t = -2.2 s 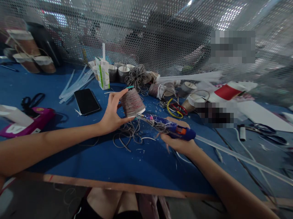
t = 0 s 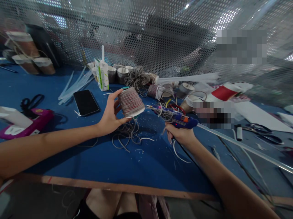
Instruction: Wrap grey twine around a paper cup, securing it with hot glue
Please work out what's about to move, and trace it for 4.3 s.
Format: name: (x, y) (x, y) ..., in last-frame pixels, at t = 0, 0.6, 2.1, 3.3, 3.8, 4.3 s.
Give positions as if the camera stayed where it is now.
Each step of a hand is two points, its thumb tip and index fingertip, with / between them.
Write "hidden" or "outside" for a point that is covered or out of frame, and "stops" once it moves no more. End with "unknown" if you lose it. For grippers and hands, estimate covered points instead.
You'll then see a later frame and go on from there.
twine-wrapped paper cup: (131, 103) (131, 103) (136, 108) stops
blue hot glue gun: (177, 118) (160, 124) (161, 127) stops
loose grey twine strand: (126, 134) (126, 134) (131, 139) stops
left hand: (133, 119)/(122, 91) (133, 119)/(122, 90) (135, 125)/(130, 94) (135, 125)/(133, 96) stops
right hand: (163, 123)/(171, 135) (158, 138)/(163, 110) (187, 106)/(170, 118) (160, 134)/(158, 141) (162, 132)/(158, 141) (171, 121)/(164, 137)

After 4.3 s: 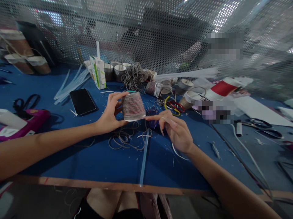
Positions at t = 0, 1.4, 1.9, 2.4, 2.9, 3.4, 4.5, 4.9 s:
twine-wrapped paper cup: (134, 107) (135, 107) (135, 106) (138, 117) (139, 115) (135, 123) (130, 105) (123, 99)
blue hot glue gun: (154, 123) (154, 123) (154, 123) (154, 123) (154, 123) (154, 123) (168, 108) (178, 118)
left hand: (132, 122)/(128, 95) (133, 124)/(128, 95) (132, 124)/(126, 95) (134, 137)/(139, 102) (133, 128)/(135, 97) (133, 131)/(139, 101) (133, 122)/(126, 92) (130, 113)/(115, 86)
right hand: (169, 118)/(162, 134) (171, 122)/(168, 140) (190, 109)/(182, 124) (143, 134)/(154, 106) (149, 135)/(156, 103) (162, 129)/(153, 103) (168, 116)/(167, 109) (159, 120)/(159, 124)

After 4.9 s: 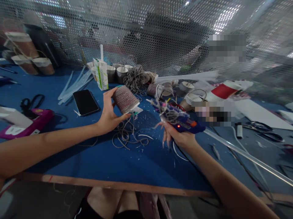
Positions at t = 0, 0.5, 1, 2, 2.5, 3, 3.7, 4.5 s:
twine-wrapped paper cup: (126, 100) (127, 102) (127, 102) (127, 101) (127, 101) (128, 102) (128, 102) (134, 110)
blue hot glue gun: (179, 120) (167, 128) (166, 128) (171, 124) (174, 121) (172, 119) (164, 122) (164, 122)
left hand: (132, 114)/(118, 88) (133, 117)/(120, 89) (133, 118)/(120, 89) (133, 117)/(120, 89) (132, 117)/(119, 89) (132, 118)/(119, 89) (131, 119)/(119, 90) (133, 123)/(131, 95)
right hand: (161, 121)/(161, 125) (154, 130)/(159, 134) (155, 131)/(160, 135) (155, 127)/(163, 133) (157, 125)/(161, 134) (158, 124)/(162, 135) (170, 119)/(166, 114) (175, 103)/(167, 119)

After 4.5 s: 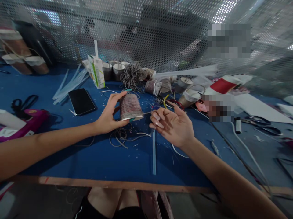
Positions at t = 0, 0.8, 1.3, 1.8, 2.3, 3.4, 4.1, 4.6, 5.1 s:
twine-wrapped paper cup: (131, 108) (129, 108) (129, 106) (129, 105) (129, 105) (124, 102) stops
left hand: (130, 121)/(128, 92) (130, 118)/(128, 93) (132, 121)/(125, 91) (132, 120)/(124, 91) (131, 121)/(123, 91) (129, 114)/(116, 88) stops
right hand: (172, 99)/(164, 116) (162, 123)/(157, 122) (151, 137)/(146, 133) (163, 121)/(156, 124) (167, 113)/(160, 119) (148, 137)/(154, 131) (140, 143)/(143, 138) (141, 137)/(145, 132) (141, 149)/(144, 141)

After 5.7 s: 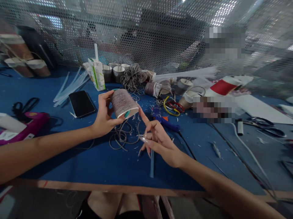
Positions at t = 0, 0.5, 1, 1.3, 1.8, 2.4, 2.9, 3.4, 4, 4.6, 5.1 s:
twine-wrapped paper cup: (125, 104) (128, 104) (128, 105) (128, 106) (137, 117) (135, 116) (126, 102) (124, 100) (125, 101) stops
blue hot glue gun: (163, 120) (163, 120) (163, 120) (163, 120) (163, 120) (163, 120) (160, 120) (174, 113) (168, 126) stops
left hand: (126, 118)/(114, 93) (128, 123)/(114, 94) (128, 125)/(114, 95) (129, 126)/(115, 91) (132, 139)/(135, 102) (133, 132)/(133, 101) (128, 121)/(113, 93) (128, 116)/(113, 91) (128, 117)/(115, 92) stops
right hand: (144, 138)/(148, 134) (166, 130)/(168, 129) (159, 132)/(166, 129) (166, 123)/(171, 123) (142, 134)/(150, 106) (144, 134)/(153, 111) (163, 126)/(162, 118) (161, 116)/(165, 118) (155, 128)/(161, 132) (156, 130)/(161, 133) (157, 131)/(161, 134)

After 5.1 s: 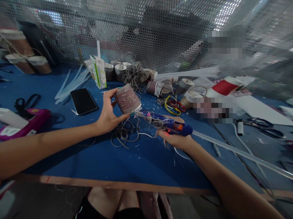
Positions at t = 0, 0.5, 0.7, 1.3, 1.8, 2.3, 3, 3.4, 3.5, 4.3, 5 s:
twine-wrapped paper cup: (128, 100) (127, 99) (127, 99) (128, 99) (128, 99) (129, 100) (131, 104) (132, 106) (132, 107) (133, 107) (130, 103)
blue hot glue gun: (170, 124) (177, 121) (178, 120) (178, 117) (177, 116) (164, 115) stops
left hand: (130, 116)/(118, 90) (130, 116)/(117, 90) (130, 116)/(117, 90) (130, 117)/(117, 90) (129, 118)/(116, 91) (130, 119)/(117, 90) (132, 119)/(125, 90) (132, 120)/(129, 92) (132, 120)/(130, 92) (132, 120)/(129, 93) (131, 119)/(122, 92)
right hand: (159, 129)/(163, 133) (162, 126)/(168, 130) (163, 125)/(167, 130) (162, 123)/(169, 129) (162, 123)/(170, 128) (156, 125)/(166, 113) (150, 126)/(150, 128) (178, 114)/(166, 121) (172, 111)/(167, 118) (164, 110)/(166, 110) (159, 124)/(155, 132)

